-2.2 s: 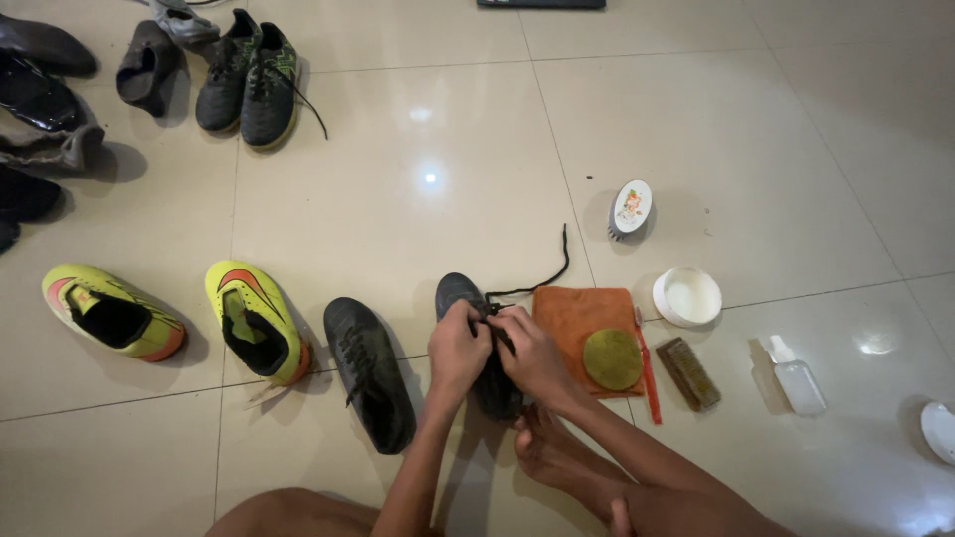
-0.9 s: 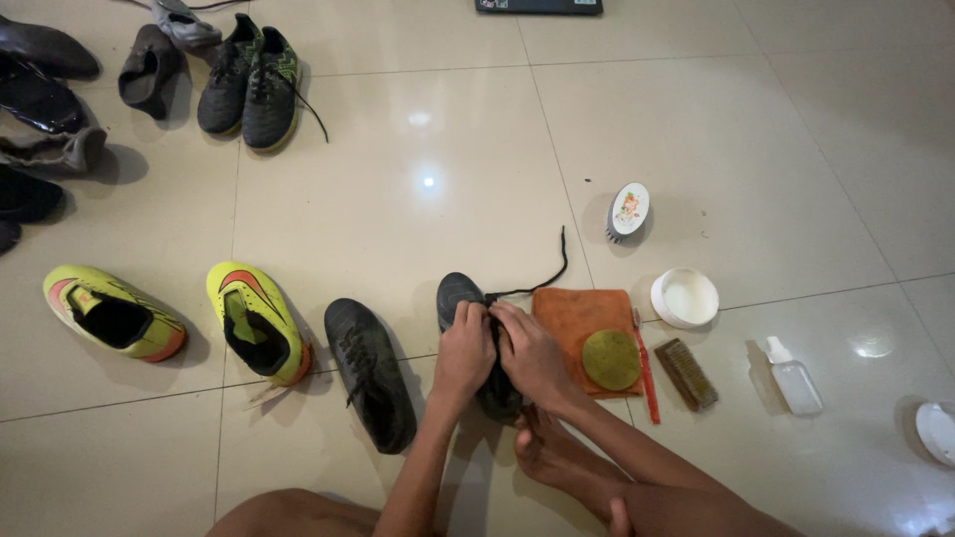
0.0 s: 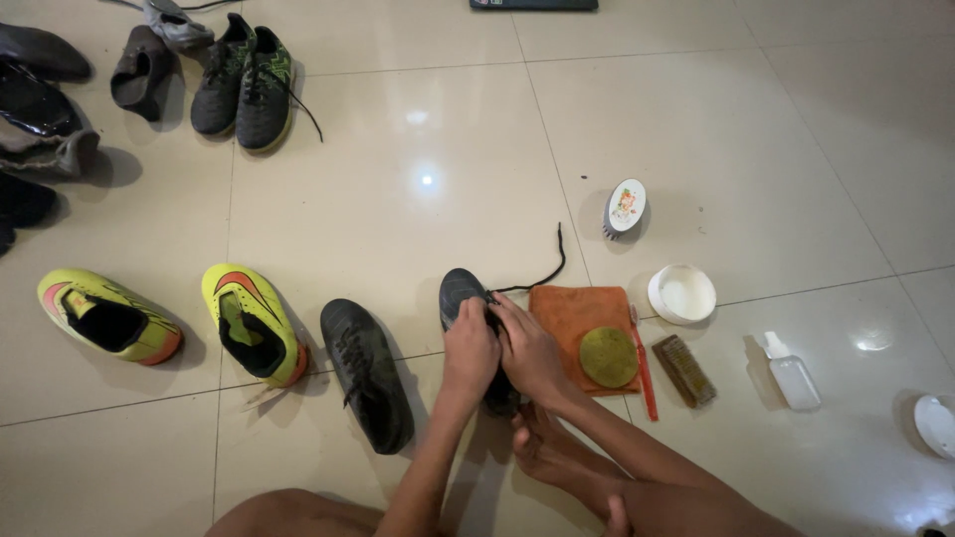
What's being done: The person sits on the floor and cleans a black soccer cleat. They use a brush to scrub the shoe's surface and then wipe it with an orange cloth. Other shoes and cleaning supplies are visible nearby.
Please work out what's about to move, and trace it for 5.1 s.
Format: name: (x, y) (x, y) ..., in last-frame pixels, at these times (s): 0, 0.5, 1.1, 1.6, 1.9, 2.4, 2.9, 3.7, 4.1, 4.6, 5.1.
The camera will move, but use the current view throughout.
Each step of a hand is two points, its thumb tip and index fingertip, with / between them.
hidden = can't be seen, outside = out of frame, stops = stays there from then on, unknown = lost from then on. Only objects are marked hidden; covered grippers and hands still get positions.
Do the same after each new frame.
black shoelace: (516, 288) (516, 287) (516, 286) (516, 285) (516, 286) (515, 286) (516, 286) (486, 303) (472, 317) (474, 310) (477, 310)
left hand: (488, 327)/(486, 313) (491, 324)/(488, 321) (493, 325)/(489, 305) (490, 324)/(490, 320) (486, 318)/(483, 319) (492, 324)/(485, 326) (491, 323)/(486, 323) (430, 296)/(428, 307) (386, 313)/(347, 283) (488, 336)/(478, 312) (480, 336)/(480, 305)

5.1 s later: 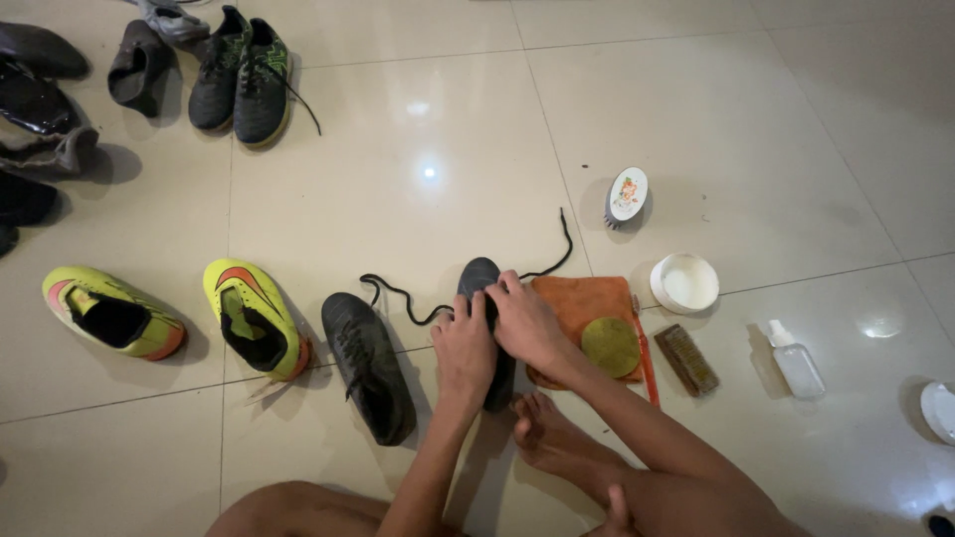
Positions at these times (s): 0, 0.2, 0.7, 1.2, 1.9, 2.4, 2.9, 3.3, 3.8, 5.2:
black soccer cleat: (489, 334) (494, 341) (489, 359) (486, 346) (488, 334) (488, 335) (489, 336) (487, 335) (492, 332) (485, 329)
left hand: (480, 328)/(479, 297) (491, 332)/(489, 299) (484, 327)/(481, 316) (479, 314)/(472, 304) (475, 313)/(465, 314) (482, 317)/(470, 306) (472, 309)/(467, 317) (477, 311)/(467, 310) (491, 309)/(482, 321) (468, 321)/(449, 324)
right hand: (503, 319)/(490, 297) (501, 312)/(498, 305) (495, 330)/(487, 305) (500, 318)/(482, 297) (482, 305)/(469, 301) (486, 303)/(472, 298) stops

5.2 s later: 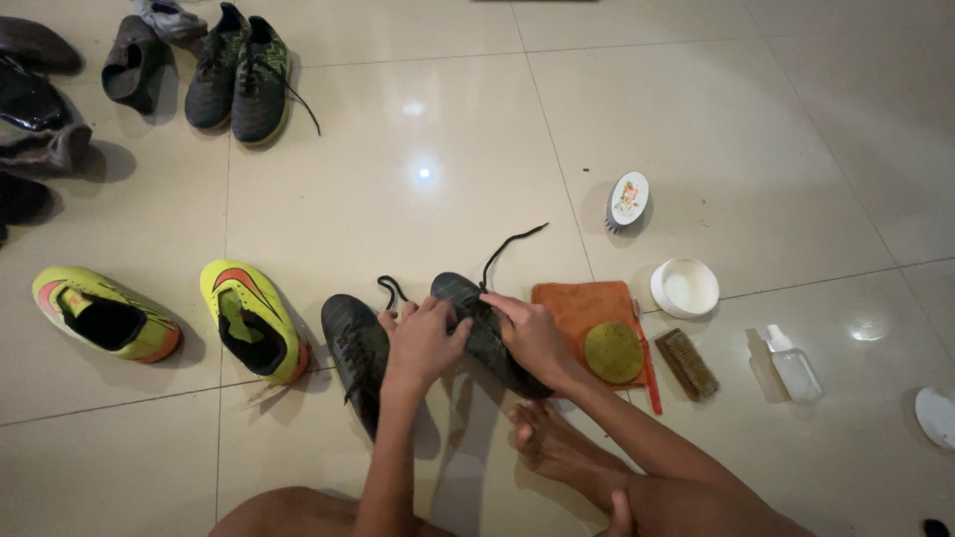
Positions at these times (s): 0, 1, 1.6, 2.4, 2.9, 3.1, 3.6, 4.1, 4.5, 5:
left hand: (471, 326)/(451, 329) (476, 330)/(472, 325) (487, 329)/(472, 325) (477, 335)/(474, 342) (485, 319)/(469, 315) (488, 321)/(476, 318) (483, 322)/(482, 319) (478, 313)/(480, 321) (478, 312)/(478, 324) (495, 326)/(483, 324)

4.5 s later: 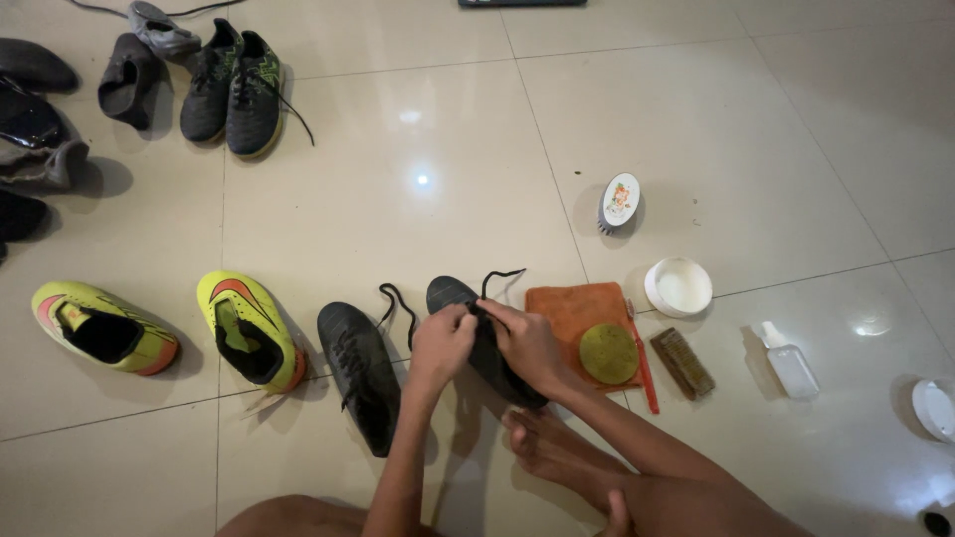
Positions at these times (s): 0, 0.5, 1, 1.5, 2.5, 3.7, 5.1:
black shoelace: (470, 309) (471, 313) (469, 306) (473, 306) (476, 314) (479, 312) (443, 320)
left hand: (472, 315)/(472, 327) (489, 329)/(477, 327) (467, 315)/(475, 324) (490, 329)/(474, 318) (489, 318)/(485, 315) (495, 317)/(487, 308) (496, 314)/(492, 307)

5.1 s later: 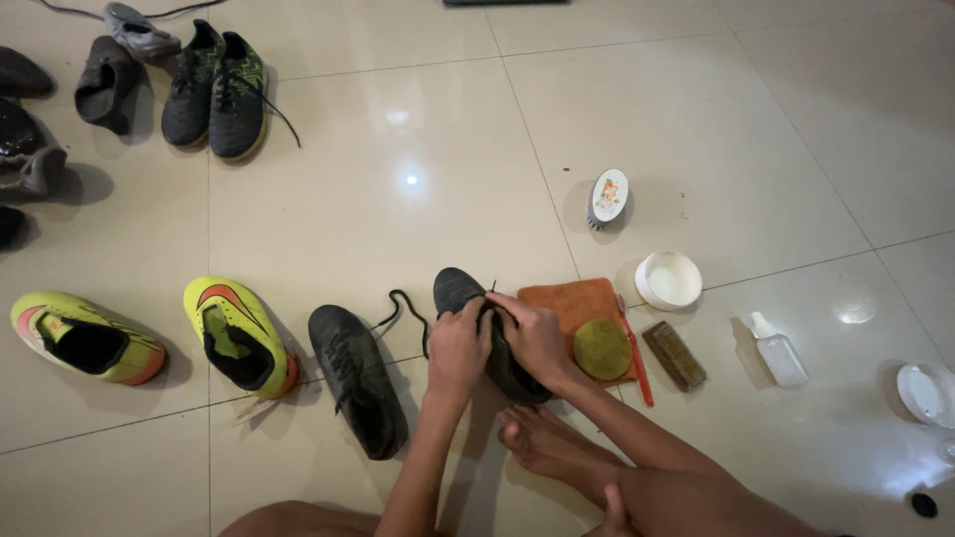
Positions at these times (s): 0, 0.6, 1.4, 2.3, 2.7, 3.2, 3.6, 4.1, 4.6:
black shoelace: (436, 321) (430, 322) (424, 326) (422, 324) (414, 324) stops
left hand: (489, 313)/(484, 307) (475, 311)/(477, 320) (483, 325)/(476, 344) (511, 358)/(488, 310) (473, 330)/(464, 308) (469, 315)/(468, 299) stops
right hand: (502, 311)/(485, 297) (498, 317)/(479, 301) (491, 314)/(476, 304) (499, 304)/(501, 297) (482, 308)/(485, 307) (478, 323)/(480, 311) (477, 320)/(480, 314) (476, 320)/(487, 325) (484, 313)/(482, 323)

